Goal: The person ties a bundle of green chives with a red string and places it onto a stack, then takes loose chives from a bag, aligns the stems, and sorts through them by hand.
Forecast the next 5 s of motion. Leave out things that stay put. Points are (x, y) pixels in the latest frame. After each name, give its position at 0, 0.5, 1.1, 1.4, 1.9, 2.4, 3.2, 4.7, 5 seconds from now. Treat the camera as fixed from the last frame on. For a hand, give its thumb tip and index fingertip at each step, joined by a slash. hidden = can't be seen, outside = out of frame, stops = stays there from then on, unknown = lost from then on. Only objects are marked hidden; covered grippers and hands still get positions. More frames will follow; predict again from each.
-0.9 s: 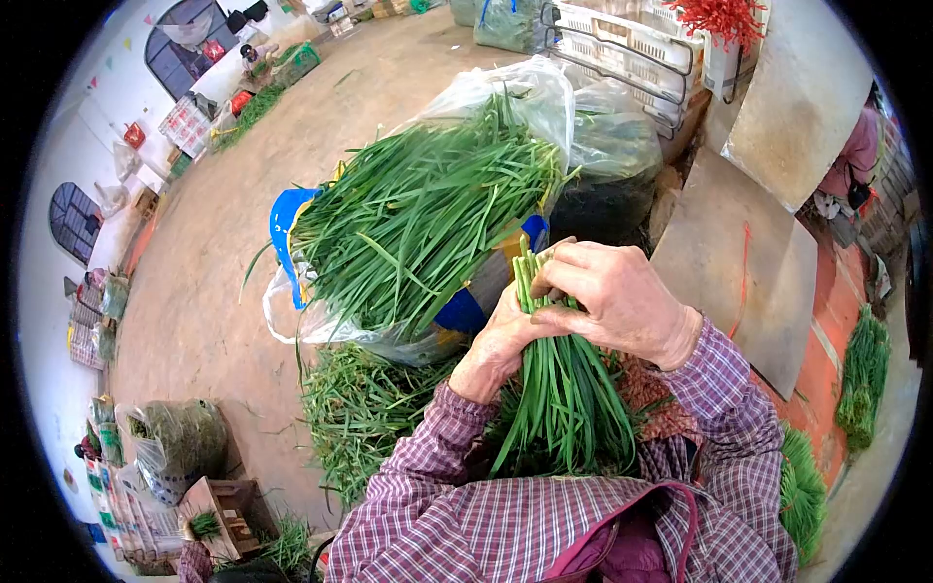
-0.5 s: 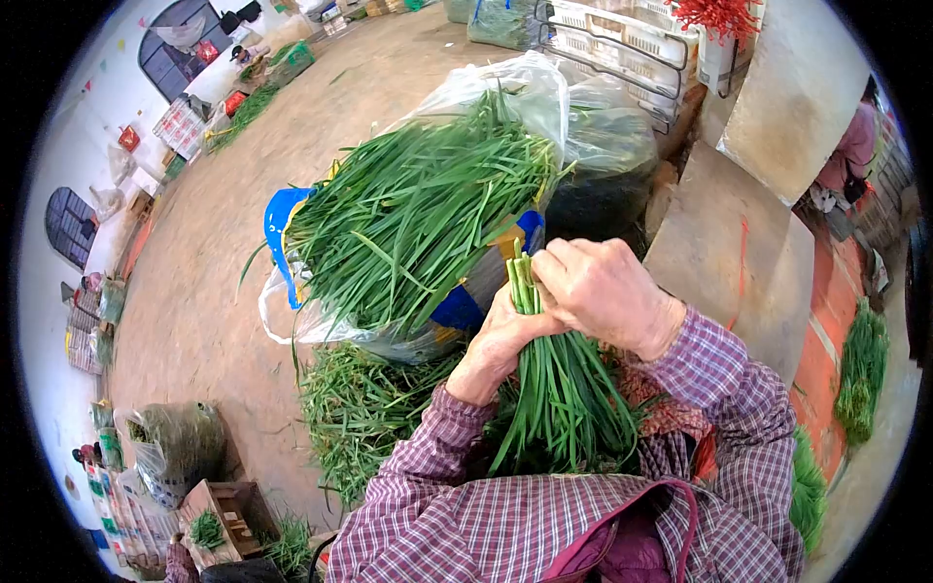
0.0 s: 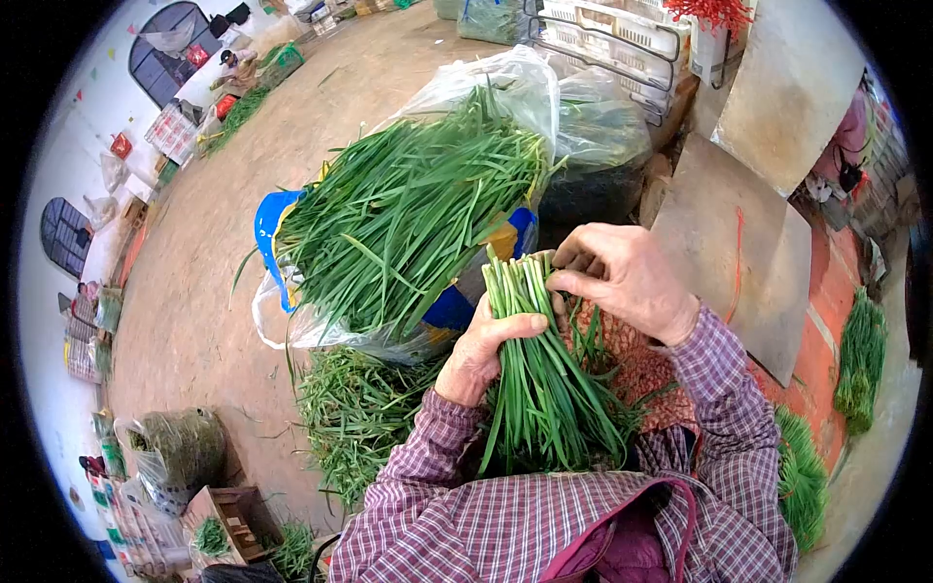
bunch of green chives: (539, 367) (542, 371) (524, 365) (530, 366) (533, 369) (533, 369) (479, 249) (491, 279) (497, 288)
left hand: (544, 323)/(545, 262) (540, 330)/(551, 268) (506, 278)/(512, 254) (515, 281)/(521, 258) (518, 290)/(527, 263) (526, 294)/(530, 263) (462, 139)/(453, 119) (472, 168)/(475, 154) (498, 193)/(495, 167)
right hand: (558, 280)/(571, 266) (542, 222)/(534, 188) (531, 317)/(548, 285) (551, 334)/(557, 317) (570, 255)/(590, 231) (565, 291)/(574, 278) (492, 275)/(506, 242) (577, 209)/(581, 197) (609, 133)/(617, 128)

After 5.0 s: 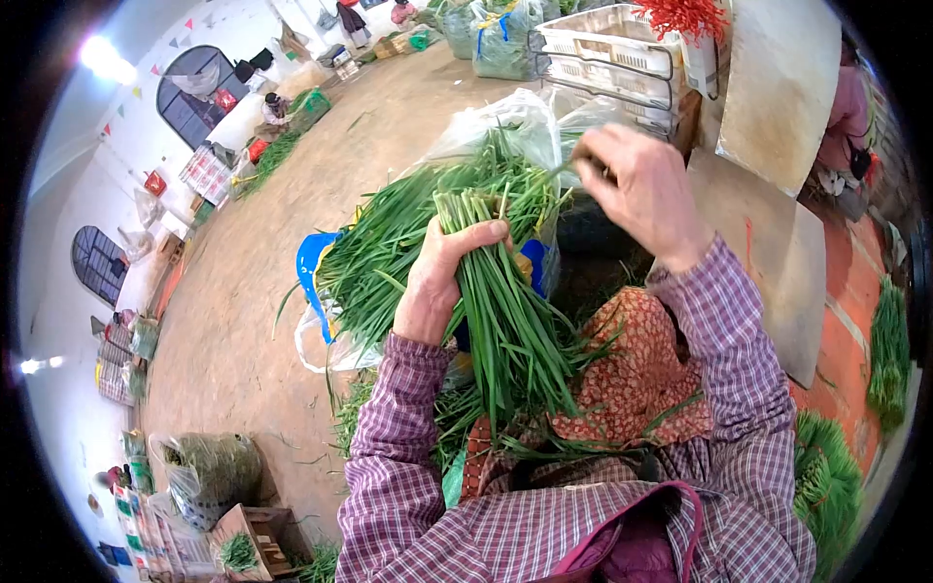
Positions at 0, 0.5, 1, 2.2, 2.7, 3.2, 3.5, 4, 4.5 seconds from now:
bunch of green chives: (503, 306) (530, 279) (621, 368) (600, 370) (604, 366) (602, 363) (608, 362) (605, 365) (599, 366)
left hand: (497, 225)/(496, 204) (555, 209)/(543, 183) (699, 444)/(703, 434) (684, 457)/(691, 439) stops
right hand: (583, 164)/(590, 159) (532, 313)/(540, 204) (700, 342)/(704, 300) (597, 335)/(606, 325) (588, 239)/(578, 227) (603, 277)/(612, 271) (604, 216)/(611, 217) (590, 257)/(591, 245) (581, 305)/(591, 296)

